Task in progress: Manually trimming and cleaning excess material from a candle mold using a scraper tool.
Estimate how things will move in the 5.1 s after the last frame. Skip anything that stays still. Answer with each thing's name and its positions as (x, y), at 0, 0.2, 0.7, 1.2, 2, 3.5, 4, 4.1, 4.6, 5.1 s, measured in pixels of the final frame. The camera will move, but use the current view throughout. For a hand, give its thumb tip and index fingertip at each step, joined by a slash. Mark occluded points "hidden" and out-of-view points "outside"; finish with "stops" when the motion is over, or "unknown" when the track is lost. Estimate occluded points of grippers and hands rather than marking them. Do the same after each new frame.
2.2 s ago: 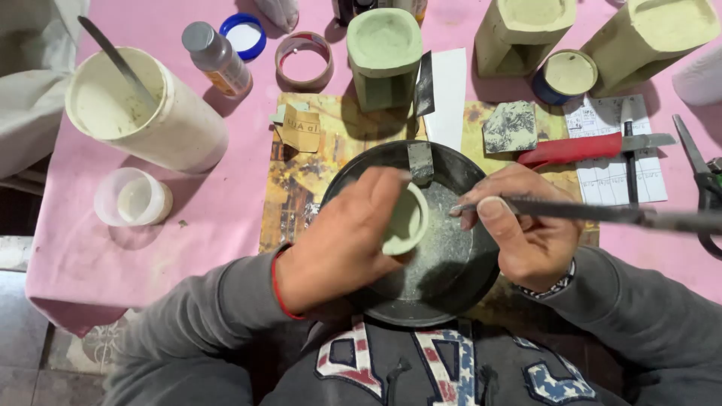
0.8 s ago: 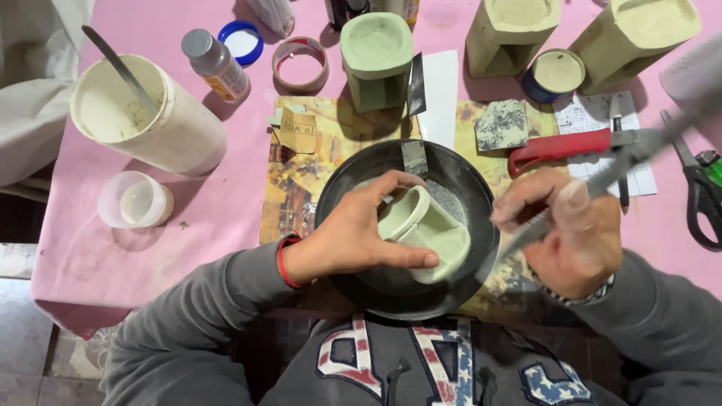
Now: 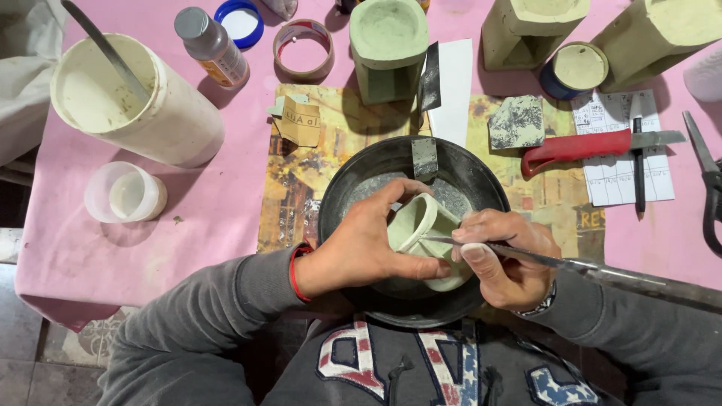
pale green cast candle holder: (429, 239) (429, 242) (429, 243) (430, 245) (429, 245) (429, 246) (429, 247) (429, 247) (429, 244) (404, 203)
serrated knife with dark handle: (570, 266) (570, 268) (574, 265) (575, 263) (575, 267) (575, 266) (575, 268) (575, 270) (584, 261) (574, 307)
left hand: (441, 271)/(430, 197) (441, 272)/(429, 200) (442, 276)/(430, 201) (441, 278)/(431, 203) (442, 277)/(430, 205) (440, 277)/(429, 206) (440, 277)/(429, 208) (439, 277)/(429, 208) (440, 275)/(426, 205) (396, 226)/(426, 161)
right hand: (468, 248)/(468, 233) (465, 250)/(466, 235) (468, 246)/(468, 235) (468, 245)/(467, 236) (468, 243)/(469, 230) (468, 243)/(467, 235) (466, 247)/(466, 238) (467, 248)/(466, 237) (479, 237)/(480, 229) (493, 255)/(452, 233)

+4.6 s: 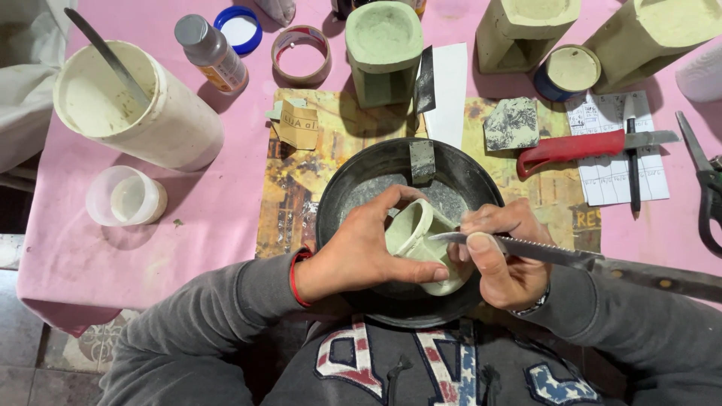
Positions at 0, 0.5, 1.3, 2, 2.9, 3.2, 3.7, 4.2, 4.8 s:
pale green cast candle holder: (428, 245) (402, 204) (398, 210) (418, 253) (418, 273) stops
serrated knife with dark handle: (581, 259) (569, 304) (589, 264) (595, 276) (598, 258) (601, 238) (602, 241) (599, 261) (602, 258)
left hand: (439, 275)/(425, 206) (395, 227)/(423, 162) (410, 249)/(411, 161) (429, 266)/(436, 197) (432, 271)/(435, 221) (434, 273)/(435, 225) stops
right hand: (477, 237)/(478, 229) (489, 253)/(450, 232) (549, 232)/(474, 170) (478, 244)/(468, 223) (469, 244)/(455, 241) (480, 232)/(466, 230) (481, 232)/(464, 230) (464, 245)/(454, 241) (468, 243)/(457, 237)

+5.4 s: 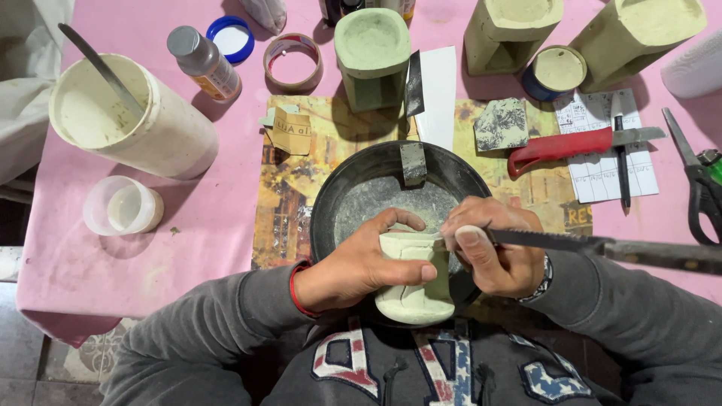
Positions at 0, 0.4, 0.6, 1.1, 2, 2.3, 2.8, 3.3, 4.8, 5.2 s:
pale green cast candle holder: (414, 276) (413, 275) (412, 274) (411, 269) (410, 256) (413, 259) (414, 264) (416, 252) (415, 241) (416, 243)
serrated knife with dark handle: (592, 246) (590, 249) (584, 262) (589, 247) (574, 272) (566, 288) (551, 319) (603, 279) (562, 283) (565, 272)
left hand: (426, 272)/(425, 230) (425, 271)/(423, 228) (423, 271)/(421, 226) (422, 265)/(417, 222) (426, 262)/(407, 208) (422, 256)/(415, 211) (395, 228)/(414, 212) (413, 267)/(428, 200) (422, 282)/(428, 208) (420, 284)/(430, 210)
right hand: (467, 234)/(456, 232) (467, 241)/(453, 236) (449, 246)/(444, 242) (463, 234)/(455, 235) (451, 236)/(447, 231) (474, 283)/(444, 250) (486, 272)/(451, 217) (526, 218)/(480, 187) (453, 260)/(452, 245) (451, 264)/(450, 258)

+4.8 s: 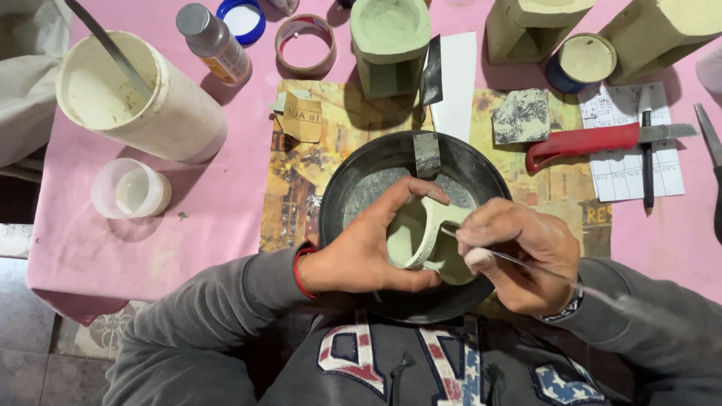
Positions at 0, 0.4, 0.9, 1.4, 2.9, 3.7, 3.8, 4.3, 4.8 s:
serrated knife with dark handle: (587, 290) (590, 277) (587, 278) (589, 273) (594, 246) (596, 239) (596, 235) (597, 229) (596, 228)
right hand: (469, 259)/(469, 243) (466, 263)/(465, 257) (458, 259)/(458, 255) (458, 259)/(459, 258) (462, 243)/(459, 241) (464, 241)/(461, 239) (463, 239)/(460, 237) (466, 236)/(462, 236) (463, 241)/(457, 240)

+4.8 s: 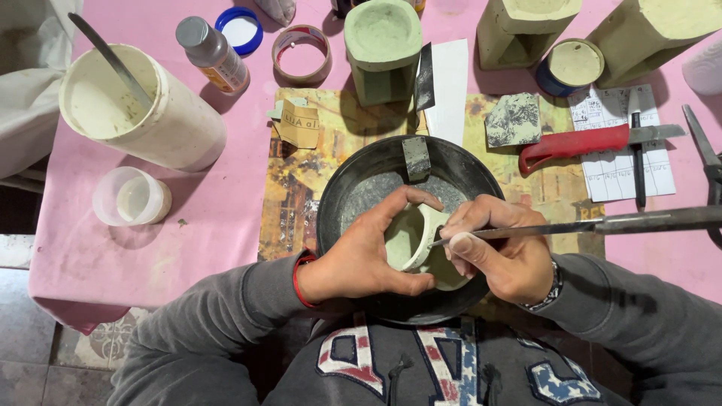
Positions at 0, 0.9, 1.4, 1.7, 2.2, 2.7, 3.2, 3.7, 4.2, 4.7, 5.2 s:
serrated knife with dark handle: (587, 226) (587, 212) (589, 213) (588, 214) (588, 215) (589, 210) (591, 210) (585, 258) (586, 251) stops
right hand: (458, 241)/(452, 240) (459, 230)/(457, 231) (464, 223)/(462, 226) (461, 229)/(459, 232) (460, 230)/(457, 231) (459, 225)/(457, 228) (465, 218)/(460, 223) (453, 255)/(457, 257) (460, 247)/(454, 244) (456, 253)/(455, 253) (454, 252)/(454, 251)

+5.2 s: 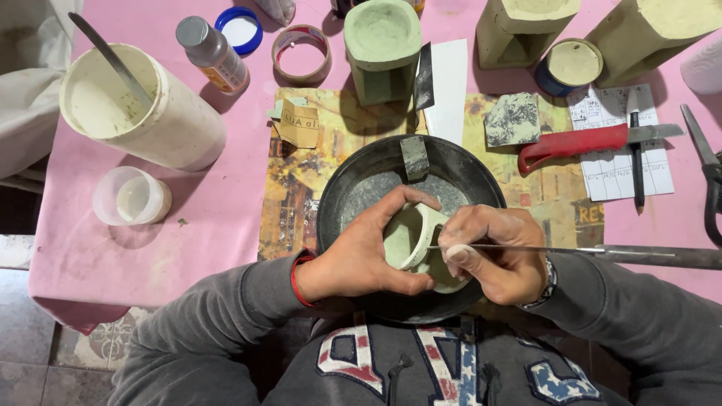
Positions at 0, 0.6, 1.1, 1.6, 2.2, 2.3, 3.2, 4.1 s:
pale green cast candle holder: (425, 244) (426, 243) (426, 242) (425, 240) (426, 243) (426, 243) (420, 228) (419, 227)
serrated knife with dark handle: (587, 250) (588, 248) (587, 232) (579, 293) (584, 263) (590, 239) hidden (599, 329)
left hand: (426, 282)/(434, 208) (427, 283)/(435, 209) (428, 283)/(436, 209) (428, 281)/(436, 206) (426, 281)/(436, 207) (429, 282)/(436, 207) (425, 261)/(424, 194) (420, 268)/(422, 191)
right hand: (454, 251)/(454, 251) (455, 247)/(453, 247) (457, 240)/(454, 240) (445, 261)/(450, 254) (452, 255)/(454, 252) (462, 250)/(464, 249) (471, 247)/(473, 233) (477, 263)/(474, 250)

